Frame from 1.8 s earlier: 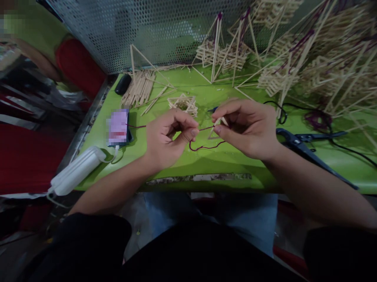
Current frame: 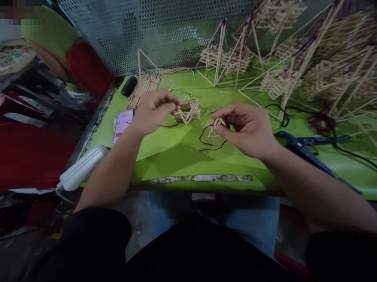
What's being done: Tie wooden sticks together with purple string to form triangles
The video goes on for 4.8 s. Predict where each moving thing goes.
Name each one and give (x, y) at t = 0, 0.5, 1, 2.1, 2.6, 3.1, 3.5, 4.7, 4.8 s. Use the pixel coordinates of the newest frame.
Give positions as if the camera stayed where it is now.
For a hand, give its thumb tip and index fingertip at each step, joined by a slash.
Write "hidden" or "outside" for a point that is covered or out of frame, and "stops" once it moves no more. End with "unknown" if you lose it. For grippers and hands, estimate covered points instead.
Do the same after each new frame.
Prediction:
small wooden stick triangle: (217, 128) (215, 130) (213, 131) (205, 141) stops
left hand: (176, 105)/(173, 105) (211, 139)/(206, 127) (210, 137)/(200, 136) (203, 138)/(202, 140) (201, 140)/(202, 141) (201, 138)/(199, 140) (202, 133)/(199, 135) (200, 131)/(196, 134) (200, 131)/(196, 134)
right hand: (212, 131)/(211, 121) (209, 133)/(208, 123) (208, 133)/(207, 123) (209, 135)/(205, 136) (208, 135)/(205, 134) (208, 135)/(204, 133) (207, 132)/(204, 132) (204, 135)/(203, 136) (205, 135)/(202, 135)

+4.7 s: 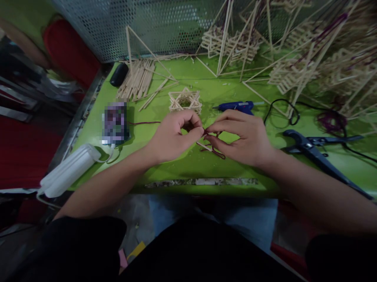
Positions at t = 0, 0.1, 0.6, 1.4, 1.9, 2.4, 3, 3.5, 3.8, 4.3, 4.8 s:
small wooden stick triangle: (207, 143) (207, 142) (207, 142) (209, 140) (209, 137) (211, 135) (213, 133) (215, 132) (214, 134) (212, 148) (216, 129)
left hand: (203, 131)/(198, 134) (203, 131)/(198, 134) (201, 129)/(197, 133) (199, 124)/(195, 128) (201, 124)/(197, 129) (202, 125)/(198, 130) (200, 123)/(197, 128) (206, 121)/(199, 126) (206, 123)/(199, 128) (204, 130)/(199, 133) (207, 136)/(203, 139)
right hand: (208, 135)/(206, 136) (209, 135)/(206, 136) (210, 133)/(204, 135) (211, 133)/(205, 135) (213, 128)/(207, 133) (212, 129)/(208, 132) (214, 129)/(210, 133) (211, 130)/(209, 132) (211, 132)/(212, 136) (217, 142)/(218, 144) (215, 126)/(213, 125)

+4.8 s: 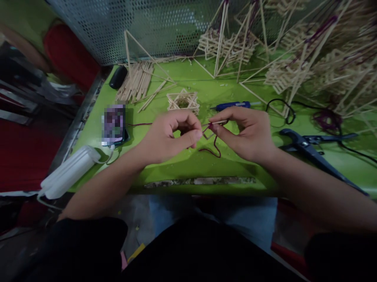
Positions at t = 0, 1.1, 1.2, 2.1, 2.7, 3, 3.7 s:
small wooden stick triangle: (213, 129) (213, 125) (214, 125) (213, 127) (213, 124) (207, 114) (209, 104)
short purple string: (214, 142) (207, 144) (208, 144) (208, 144) (207, 143) (204, 140) (209, 118)
left hand: (204, 136)/(200, 138) (205, 129)/(202, 126) (206, 132)/(203, 126) (208, 129)/(200, 129) (204, 127)/(200, 128) (201, 116)/(196, 118) (209, 108)/(202, 118)
right hand: (211, 126)/(210, 125) (209, 128)/(210, 124) (209, 128)/(210, 125) (210, 131)/(210, 125) (212, 125)/(211, 124) (215, 128)/(216, 109) (114, 141)/(111, 147)

